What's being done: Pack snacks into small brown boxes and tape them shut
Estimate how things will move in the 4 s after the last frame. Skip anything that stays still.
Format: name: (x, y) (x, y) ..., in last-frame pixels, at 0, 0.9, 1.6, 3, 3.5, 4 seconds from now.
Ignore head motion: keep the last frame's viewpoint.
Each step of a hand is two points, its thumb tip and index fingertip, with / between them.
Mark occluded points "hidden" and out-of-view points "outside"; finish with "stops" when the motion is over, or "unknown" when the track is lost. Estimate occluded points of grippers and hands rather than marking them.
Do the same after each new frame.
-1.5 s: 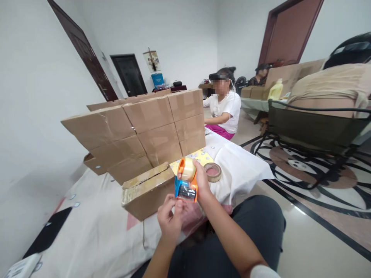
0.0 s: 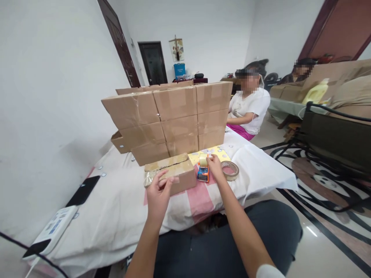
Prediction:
left hand: (172, 177)/(168, 172) (172, 180)/(167, 182) (172, 180)/(167, 174) (163, 184)/(162, 175) (164, 181)/(160, 165) (168, 183)/(171, 171)

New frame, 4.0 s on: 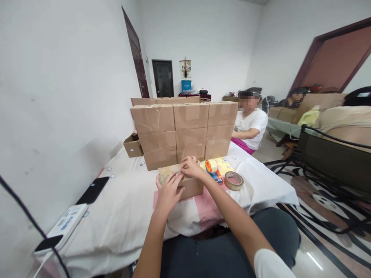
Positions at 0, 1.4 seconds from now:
right hand: (181, 170)/(181, 171) (192, 170)/(192, 162)

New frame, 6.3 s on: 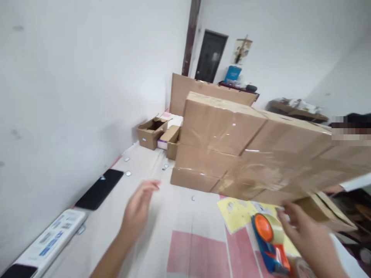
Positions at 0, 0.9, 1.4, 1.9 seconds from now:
purple soft packet: (163, 144) (162, 136) (163, 135) (159, 139)
left hand: (152, 189)/(159, 193) (151, 145)/(137, 135) (155, 145)/(141, 135) (155, 140)/(137, 132)
right hand: (279, 210)/(284, 205) (158, 139)/(160, 133) (157, 143)/(159, 138) (157, 145)/(159, 140)

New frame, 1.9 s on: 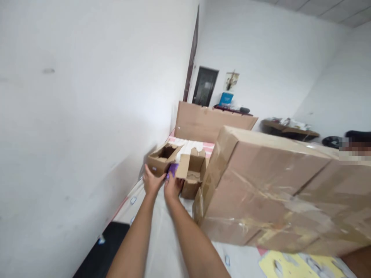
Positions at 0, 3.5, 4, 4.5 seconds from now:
small brown cardboard box: (162, 160) hidden hidden outside

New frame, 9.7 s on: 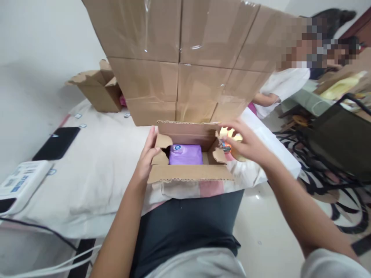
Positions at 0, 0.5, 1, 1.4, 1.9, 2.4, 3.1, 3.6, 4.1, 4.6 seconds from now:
orange and blue tape dispenser: (225, 144) (225, 144) (225, 144) (225, 144) (225, 144) (223, 134) (218, 135) (248, 135) (245, 163) (250, 165)
small brown cardboard box: (190, 156) (194, 162) (193, 159) (196, 160) (197, 162) (197, 162) (189, 159) (199, 162) (202, 171) (202, 171)
left hand: (158, 143)/(154, 125) (159, 149)/(149, 124) (152, 147)/(158, 133) (171, 156)/(171, 140) (165, 154)/(173, 145) (181, 168)/(179, 152) (172, 163)/(170, 148) (191, 153)/(188, 140) (250, 159)/(235, 142) (254, 176)/(242, 170)
right hand: (221, 136)/(214, 128) (221, 140)/(218, 123) (221, 153)/(220, 134) (216, 149)/(216, 134) (222, 146)/(219, 136) (221, 143)/(229, 133) (222, 143)/(227, 133) (262, 146)/(268, 131) (271, 174)/(278, 157) (244, 181)/(247, 172)

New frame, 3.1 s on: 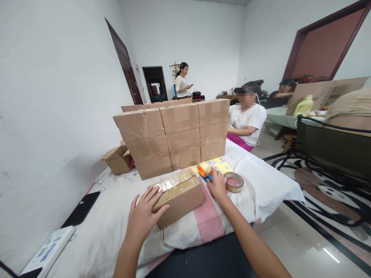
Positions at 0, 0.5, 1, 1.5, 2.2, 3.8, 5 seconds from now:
orange and blue tape dispenser: (205, 171) (215, 167) (212, 189) (215, 190) (230, 204) (229, 188) (224, 194)
left hand: (166, 204)/(164, 191) (175, 190)/(173, 181) (212, 185)/(203, 175) (214, 196)/(209, 195) (221, 219)/(215, 192) (219, 218)/(221, 224) (213, 219)/(213, 229)
right hand: (210, 178)/(212, 168) (225, 173)/(228, 161) (231, 193)/(228, 179) (215, 205)/(214, 196) (236, 202)/(228, 182) (248, 172)/(235, 177) (243, 178)/(231, 181)

